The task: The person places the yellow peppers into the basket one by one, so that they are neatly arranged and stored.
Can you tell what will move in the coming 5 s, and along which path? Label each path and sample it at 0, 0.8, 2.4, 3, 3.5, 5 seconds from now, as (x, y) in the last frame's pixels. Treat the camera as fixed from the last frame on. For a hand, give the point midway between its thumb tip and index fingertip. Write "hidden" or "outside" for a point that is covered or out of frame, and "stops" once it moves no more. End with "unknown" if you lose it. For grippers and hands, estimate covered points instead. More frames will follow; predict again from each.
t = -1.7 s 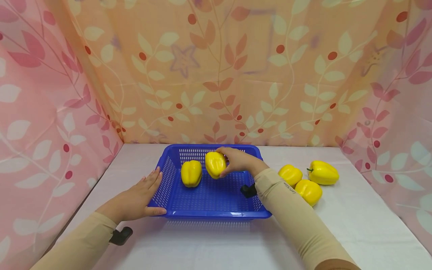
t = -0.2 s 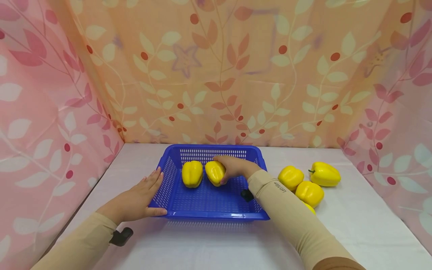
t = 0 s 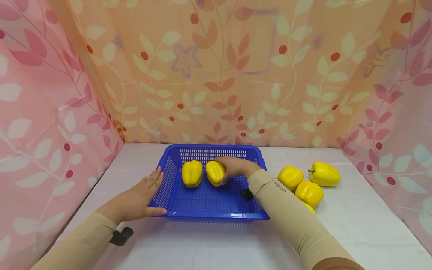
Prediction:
right hand: (215, 173) (215, 175) (218, 155) (234, 147) (254, 145) (313, 157)

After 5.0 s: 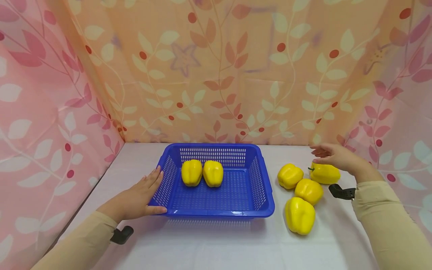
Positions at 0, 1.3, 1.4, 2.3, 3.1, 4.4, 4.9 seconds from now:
yellow bell pepper: (325, 173) (324, 174) (324, 174) (321, 173) (321, 172) (324, 162) (314, 154)
right hand: (312, 155) (322, 169) (323, 169) (326, 169) (325, 172) (329, 162) (320, 152)

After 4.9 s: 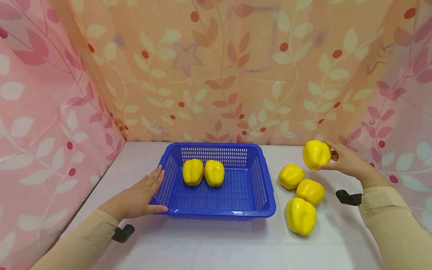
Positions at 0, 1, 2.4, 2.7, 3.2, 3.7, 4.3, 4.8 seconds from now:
yellow bell pepper: (317, 154) (288, 146) (242, 151) (236, 154) (234, 159) (235, 161) (234, 164) (233, 166)
right hand: (322, 153) (291, 145) (243, 149) (238, 152) (234, 157) (235, 162) stops

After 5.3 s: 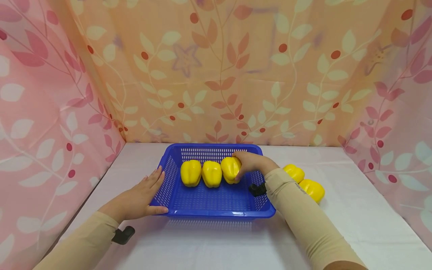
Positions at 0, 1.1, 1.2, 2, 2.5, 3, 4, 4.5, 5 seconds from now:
right hand: (232, 168) (231, 170) (231, 169) (230, 166) (234, 157) (244, 152) (287, 159) (303, 172) (311, 184)

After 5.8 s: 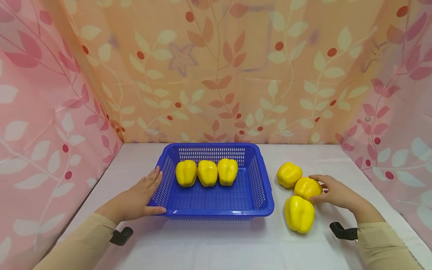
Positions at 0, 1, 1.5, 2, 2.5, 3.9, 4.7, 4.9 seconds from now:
yellow bell pepper: (308, 189) (309, 188) (310, 188) (311, 187) (311, 186) (298, 158) (262, 153) (252, 154)
right hand: (309, 189) (311, 188) (309, 188) (311, 186) (312, 187) (298, 159) (261, 155) (251, 155)

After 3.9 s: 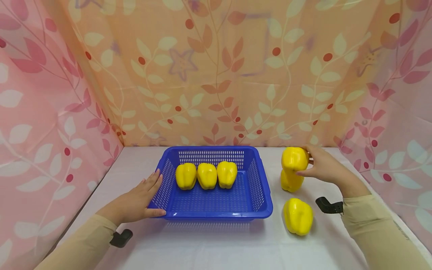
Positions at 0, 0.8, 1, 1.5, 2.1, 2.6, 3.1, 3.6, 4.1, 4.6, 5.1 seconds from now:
yellow bell pepper: (295, 160) (259, 155) (250, 156) (231, 160) (214, 165) (200, 170) (189, 176) (186, 180) (185, 188) (185, 194) (186, 198)
right hand: (296, 161) (260, 158) (250, 157) (232, 162) (215, 166) (200, 172) (190, 177) (185, 181) (184, 190) (185, 195) (186, 199)

